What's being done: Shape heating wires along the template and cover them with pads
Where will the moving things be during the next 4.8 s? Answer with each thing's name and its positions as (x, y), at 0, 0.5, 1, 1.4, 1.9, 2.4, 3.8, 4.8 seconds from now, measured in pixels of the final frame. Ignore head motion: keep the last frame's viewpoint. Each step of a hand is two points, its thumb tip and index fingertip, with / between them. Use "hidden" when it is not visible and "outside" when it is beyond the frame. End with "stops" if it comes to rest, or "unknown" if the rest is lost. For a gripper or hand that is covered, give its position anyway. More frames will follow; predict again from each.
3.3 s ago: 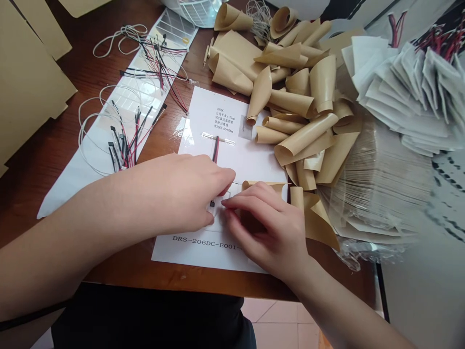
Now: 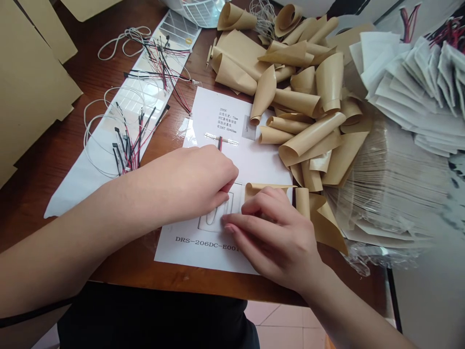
left hand: (222, 189)/(212, 195) (218, 192)/(211, 197) (220, 190)/(211, 196) (219, 191)/(214, 194) (220, 186)/(216, 192) (222, 194)/(218, 198) (223, 194)/(218, 194) (221, 191)/(221, 196)
right hand: (234, 220)/(226, 227) (240, 220)/(230, 230) (237, 227)/(234, 244) (241, 220)/(231, 230) stops

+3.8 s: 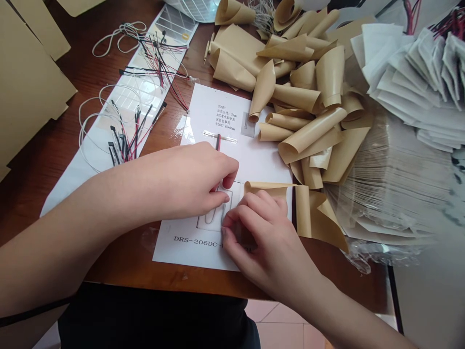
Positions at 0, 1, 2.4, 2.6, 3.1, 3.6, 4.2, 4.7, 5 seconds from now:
heating wire with red and black leads: (217, 210) (218, 210) (219, 209) (219, 209) (218, 208) (218, 205) (216, 200) stops
left hand: (222, 193)/(216, 192) (219, 189)/(220, 195) (219, 189)/(210, 194) (219, 188)/(211, 195) (219, 186)/(217, 187) (221, 184)/(220, 183) (210, 202)/(218, 191) (216, 197)/(219, 190) (212, 199)/(218, 189)
right hand: (230, 223)/(231, 233) (234, 224)/(230, 232) (243, 215)/(227, 216) (243, 216)/(227, 215) (240, 218)/(228, 223) (241, 229)/(238, 247) stops

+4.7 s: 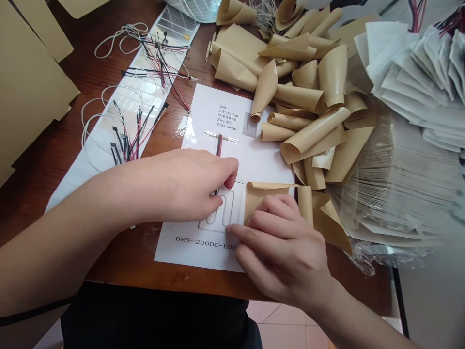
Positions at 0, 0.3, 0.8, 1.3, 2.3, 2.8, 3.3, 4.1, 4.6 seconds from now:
heating wire with red and black leads: (219, 201) (219, 199) (217, 202) (217, 203) (214, 193) (213, 195) (216, 148) stops
brown backing paper: (262, 194) (262, 194) (262, 194) (262, 194) (262, 194) (265, 219) (264, 220) (432, 45) (396, 4)
left hand: (217, 198)/(220, 190) (213, 200)/(219, 189) (215, 208)/(217, 193) (210, 217)/(213, 194) (225, 178)/(211, 166) (235, 193)/(217, 154) (231, 158)/(214, 152) (225, 133)/(210, 145) outside/(131, 5)
right hand: (244, 231)/(239, 250) (243, 231)/(240, 251) (242, 231)/(238, 249) (237, 230)/(225, 233) (271, 189)/(266, 173) (268, 184)/(258, 186) (281, 178)/(272, 184) outside (286, 98)/(272, 92)

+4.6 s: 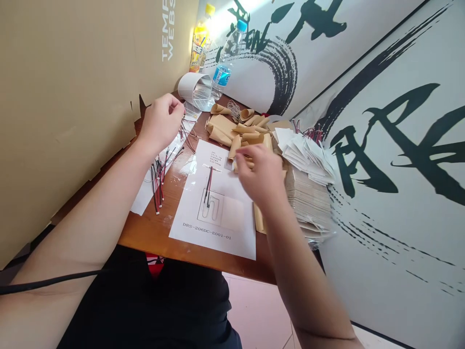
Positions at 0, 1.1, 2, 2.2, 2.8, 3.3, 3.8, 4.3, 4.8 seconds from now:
bunch of heating wires: (158, 176) (157, 172) (154, 168) (153, 169) (161, 161) (156, 164) (161, 169) (170, 169) (193, 173)
left hand: (183, 102)/(188, 113) (166, 171)/(157, 144) (145, 186)/(145, 165) (141, 185)/(142, 166) (175, 167)/(153, 148) (162, 166)/(154, 152) (170, 172)/(142, 155) (166, 179)/(159, 166) (173, 171)/(163, 166)
right hand: (244, 152)/(240, 149) (193, 176)/(190, 181) (190, 181)/(188, 186) (190, 181)/(188, 186) (189, 182)/(186, 186) (191, 181)/(187, 185) (188, 182)/(184, 187) (189, 181)/(186, 188) (186, 183)/(183, 187)

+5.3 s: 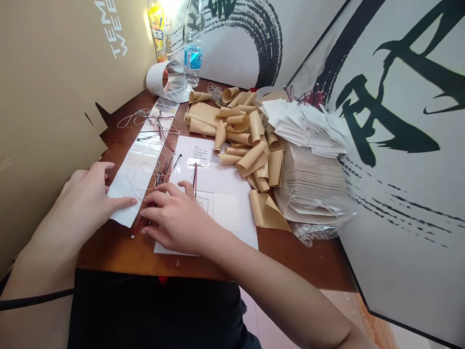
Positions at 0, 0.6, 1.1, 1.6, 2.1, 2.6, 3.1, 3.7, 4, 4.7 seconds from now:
bunch of heating wires: (159, 180) (154, 172) stops
long white strip of foil stickers: (140, 153) (132, 151) (132, 147) (150, 168) (148, 167) (141, 167) (138, 183) stops
right hand: (142, 228)/(144, 219) (142, 229)/(148, 222) (149, 196)/(147, 197) (153, 189)/(155, 182) (148, 192)/(159, 183) (139, 171)/(139, 175) (133, 169)/(131, 175) (135, 163)/(130, 168) (130, 168)/(131, 173) (130, 165)/(130, 175)

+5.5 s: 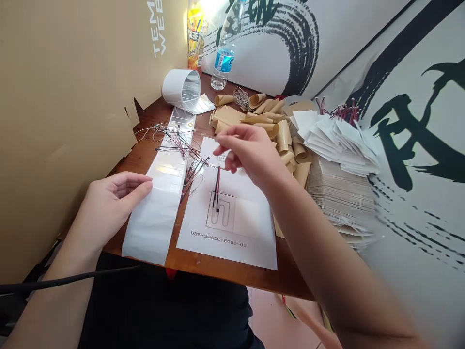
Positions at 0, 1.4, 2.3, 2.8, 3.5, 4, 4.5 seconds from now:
long white strip of foil stickers: (166, 173) (160, 163) stops
small foil sticker: (214, 142) (215, 202) stops
left hand: (155, 184)/(151, 182) (198, 190)/(200, 195) (203, 200)/(210, 205) (209, 204)/(211, 206) (206, 202)/(208, 207) (206, 203)/(214, 206) (208, 202)/(208, 207)
right hand: (217, 139)/(221, 142) (221, 206)/(221, 220) (219, 207)/(217, 220) (220, 207)/(219, 221) (218, 207)/(216, 218) (224, 210)/(217, 215) (221, 215)/(225, 229)

